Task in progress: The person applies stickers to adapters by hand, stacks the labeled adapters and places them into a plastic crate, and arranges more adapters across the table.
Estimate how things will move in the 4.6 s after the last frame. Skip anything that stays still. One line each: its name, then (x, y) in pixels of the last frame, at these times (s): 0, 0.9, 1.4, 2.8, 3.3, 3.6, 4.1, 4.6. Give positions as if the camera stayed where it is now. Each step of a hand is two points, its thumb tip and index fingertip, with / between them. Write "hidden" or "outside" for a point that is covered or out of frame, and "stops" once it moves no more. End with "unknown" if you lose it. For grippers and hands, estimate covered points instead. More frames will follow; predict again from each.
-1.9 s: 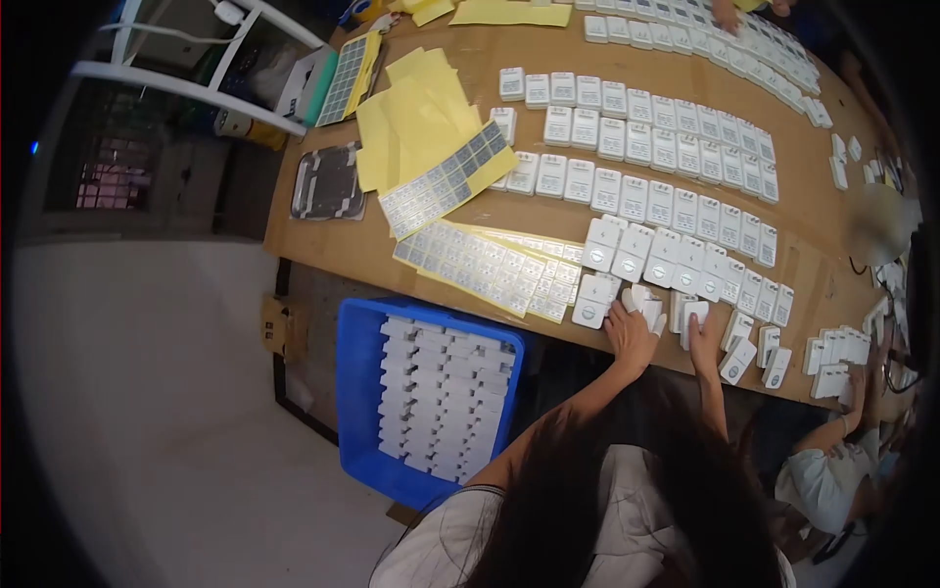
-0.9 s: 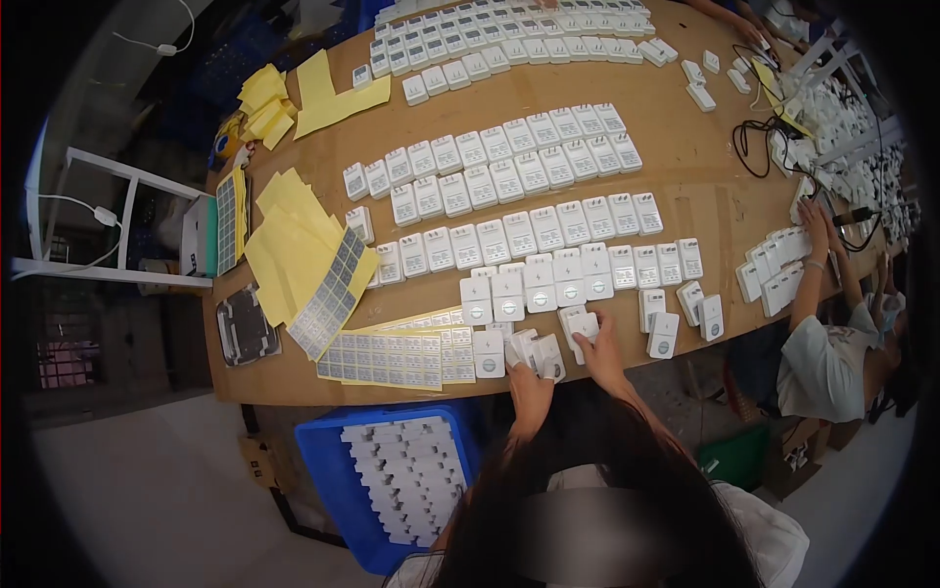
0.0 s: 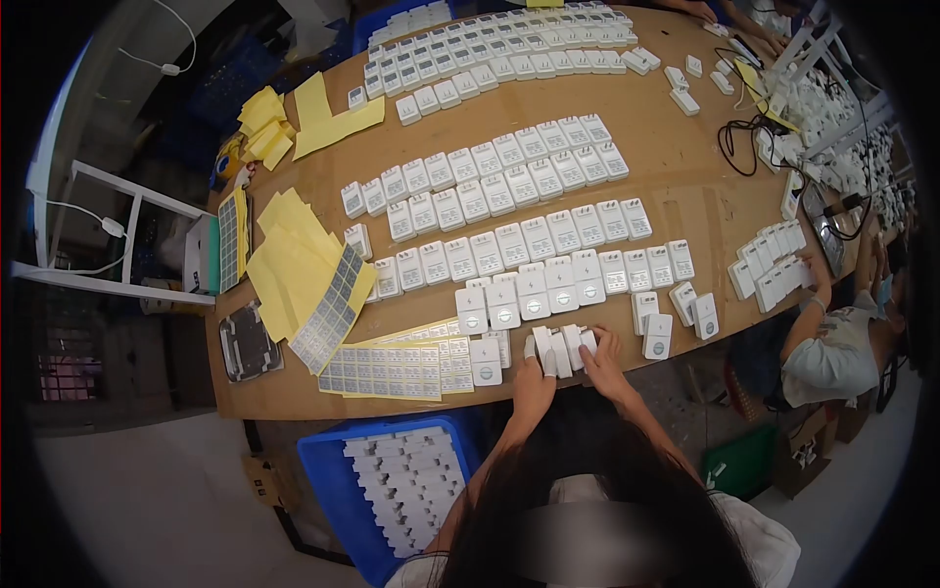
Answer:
stack of white adapters: (562, 350) (568, 353) (548, 349) (455, 476) (445, 471) (428, 461) hidden hidden
stack of white adapters: (532, 291) (532, 291) (532, 291) (532, 291) (532, 291) (532, 291) (517, 296) (504, 302)
left hand: (551, 357)/(532, 341) (504, 358)/(480, 352) (543, 347)/(509, 338) (468, 489)/(465, 491) (476, 493)/(472, 496) (409, 472)/(388, 473) (471, 309)/(455, 312) (486, 296)/(467, 298)
right hand: (580, 351)/(596, 327) (508, 158)/(506, 148) (550, 372)/(589, 327) (451, 483)/(435, 479) (417, 470)/(403, 462) (484, 339)/(462, 309) (554, 330)/(551, 287) (510, 328)/(505, 277)

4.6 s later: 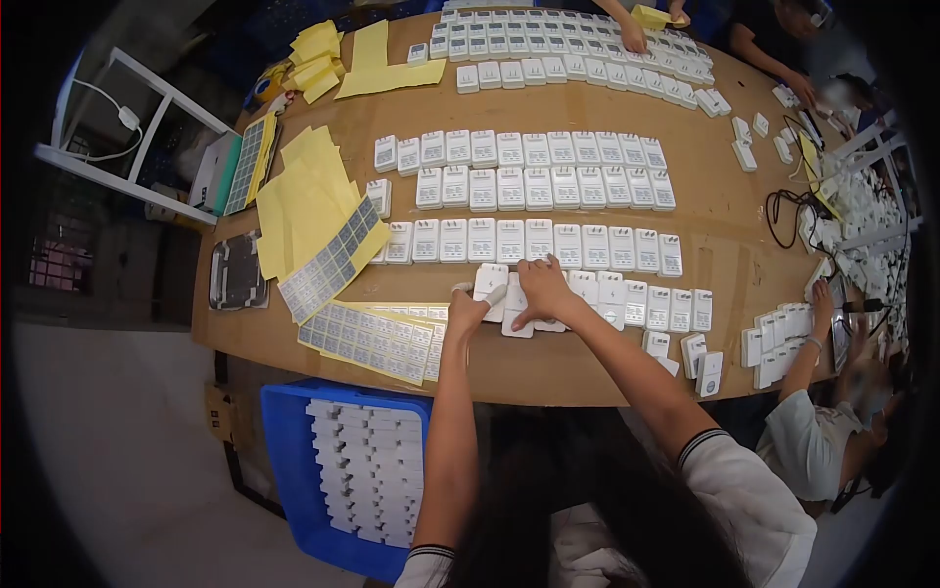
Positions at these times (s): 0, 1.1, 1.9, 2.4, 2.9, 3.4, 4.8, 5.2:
stack of white adapters: (514, 301) (498, 350) (498, 356) (506, 357) (518, 362) (527, 351) (413, 520) (408, 494)
left hand: (498, 291)/(476, 286) (524, 370)/(462, 339) (524, 372)/(461, 340) (543, 377)/(483, 341) (507, 364)/(454, 328) (507, 374)/(489, 339) (418, 535)/(406, 533) (389, 488)/(370, 485)
right hand: (515, 331)/(524, 277) (552, 343)/(525, 284) (547, 370)/(532, 363) (580, 337)/(551, 294) (546, 411)/(560, 354) (547, 394)/(551, 330) (404, 526)/(381, 511) (597, 324)/(600, 305)

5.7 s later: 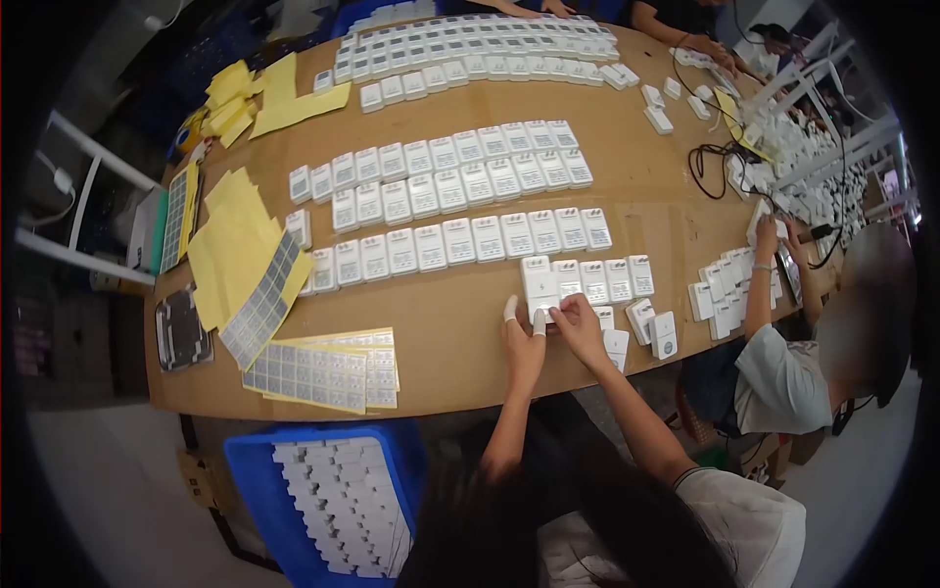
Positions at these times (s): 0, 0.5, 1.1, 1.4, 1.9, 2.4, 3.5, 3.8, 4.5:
stack of white adapters: (566, 287) (576, 287) (584, 297) (583, 289) (573, 289) (554, 293) (510, 332) (503, 340) (498, 341)
left hand: (538, 315)/(511, 299) (563, 293)/(542, 255) (508, 352)/(498, 299) (487, 328)/(467, 284) (570, 294)/(548, 280) (562, 285)/(538, 293) (470, 338)/(423, 335) (467, 339)/(446, 337) (484, 329)/(441, 313)
right hand: (552, 310)/(561, 305) (611, 303)/(615, 259) (621, 295)/(622, 265) (644, 295)/(639, 271) (588, 312)/(583, 293) (578, 292)/(588, 262) (517, 333)/(530, 291) (487, 337)/(493, 297) (579, 336)/(590, 303)

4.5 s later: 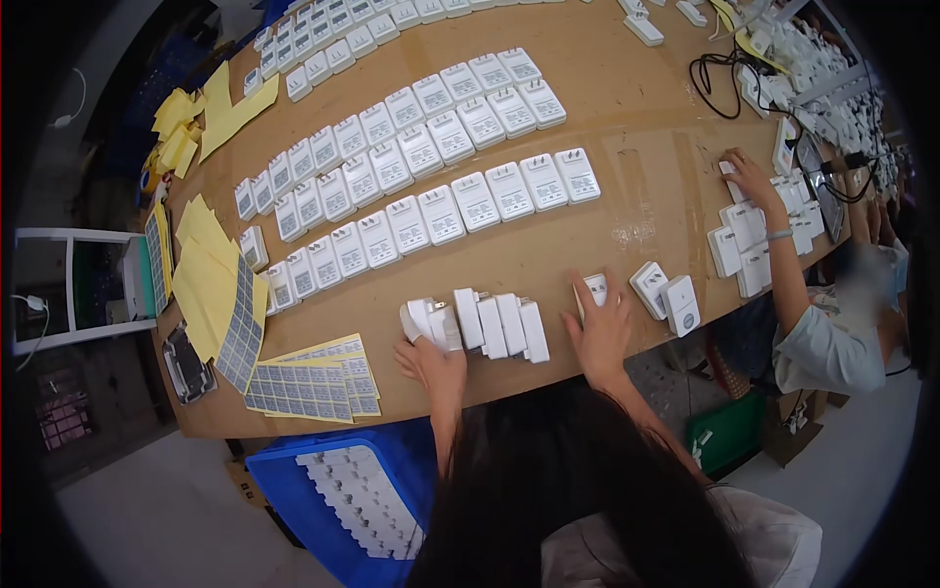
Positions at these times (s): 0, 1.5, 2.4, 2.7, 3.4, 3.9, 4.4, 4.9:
stack of white adapters: (482, 325) (362, 494) (402, 447) hidden hidden hidden hidden hidden
stack of white adapters: (665, 298) (665, 298) (665, 298) (655, 292) (595, 269) (490, 337) (459, 334) (450, 335)
left hand: (452, 324)/(401, 314) (355, 530)/(325, 537) (383, 484)/(379, 485) (358, 457)/(340, 457) (332, 326)/(300, 309) (521, 355)/(458, 315) (488, 347)/(421, 320) (477, 336)/(410, 324)
right hand: (570, 317)/(577, 276) (355, 513)/(316, 520) (402, 433)/(372, 425) (641, 313)/(649, 270) (577, 287)/(555, 262) (491, 302)/(479, 290) (583, 210)/(585, 167) (529, 200)/(539, 183)

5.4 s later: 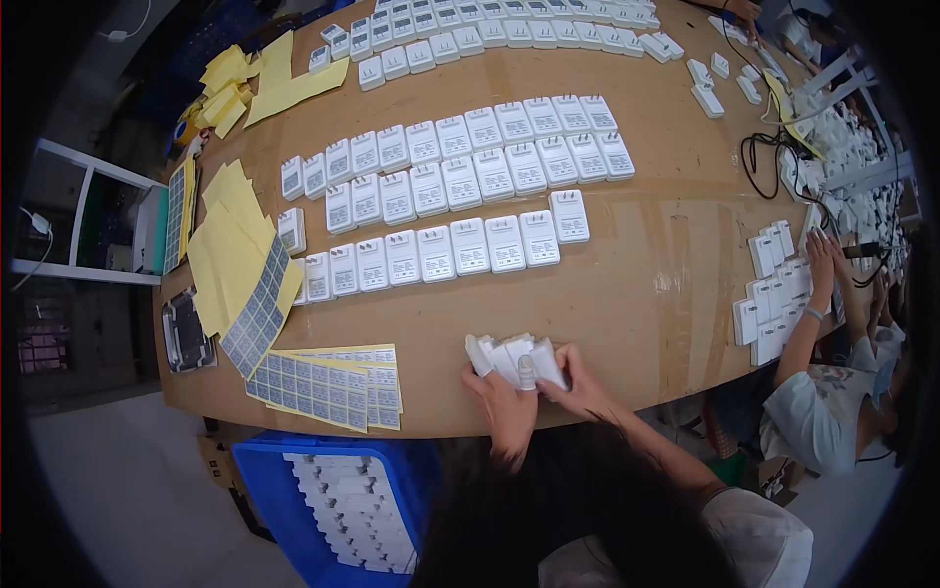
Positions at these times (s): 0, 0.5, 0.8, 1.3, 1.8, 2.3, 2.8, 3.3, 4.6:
stack of white adapters: (517, 362) (518, 351) (501, 356) (436, 377) (445, 384) (438, 390) (327, 568) (358, 553) (350, 530)
left hand: (532, 362)/(469, 343) (556, 362)/(486, 340) (541, 363)/(472, 336) (473, 374)/(429, 384) (476, 385)/(400, 369) (446, 402)/(443, 393) (366, 564)/(327, 562) (392, 550)/(359, 548) (417, 574)/(411, 571)
right hand: (539, 382)/(556, 367) (556, 200)/(577, 175) (560, 258)/(579, 230) (527, 260)/(528, 208) (489, 383)/(480, 344) (484, 402)/(452, 350) (365, 547)/(325, 544) (389, 547)/(347, 546) (367, 556)/(347, 551)

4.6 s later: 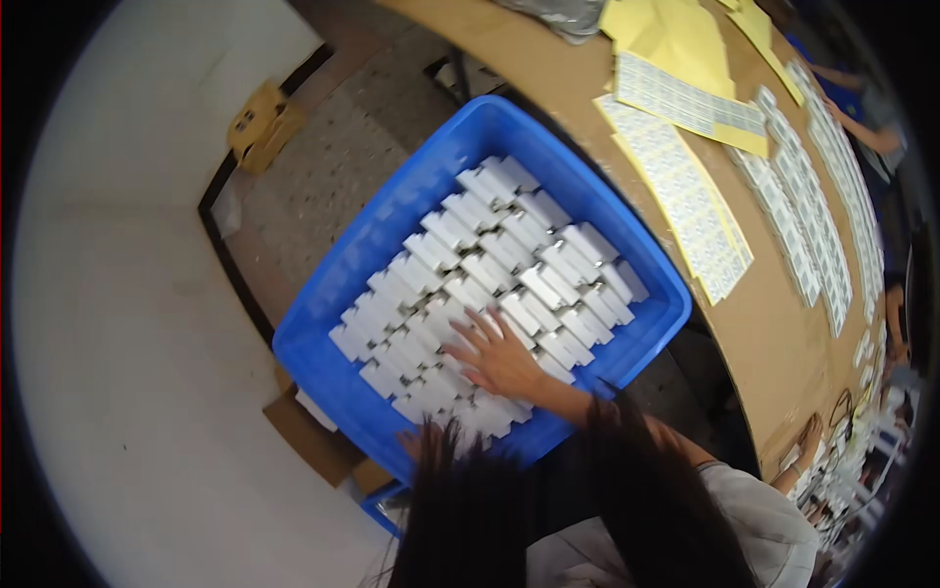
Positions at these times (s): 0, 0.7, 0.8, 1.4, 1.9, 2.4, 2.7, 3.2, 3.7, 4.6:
row of white adapters: (784, 228) (784, 228) (784, 228) (778, 222) (788, 296) (797, 291) (807, 293) (806, 291) (802, 289) (810, 297)
left hand: (430, 431)/(416, 419) (649, 272)/(634, 238) (718, 248)/(715, 215) (720, 137)/(705, 109) (769, 255)/(781, 216) (792, 280)/(786, 250) (799, 288)/(801, 244) (792, 285)/(810, 256) (793, 282)/(813, 257) (809, 291)/(802, 265)
right hand: (465, 377)/(449, 350) (798, 286)/(823, 269) (793, 291)/(819, 273) (794, 292)/(823, 266) (796, 362)/(823, 344) (806, 342)/(819, 325) (808, 341)/(827, 314) (811, 319)/(832, 300) (803, 330)/(822, 307) (818, 340)/(825, 321)

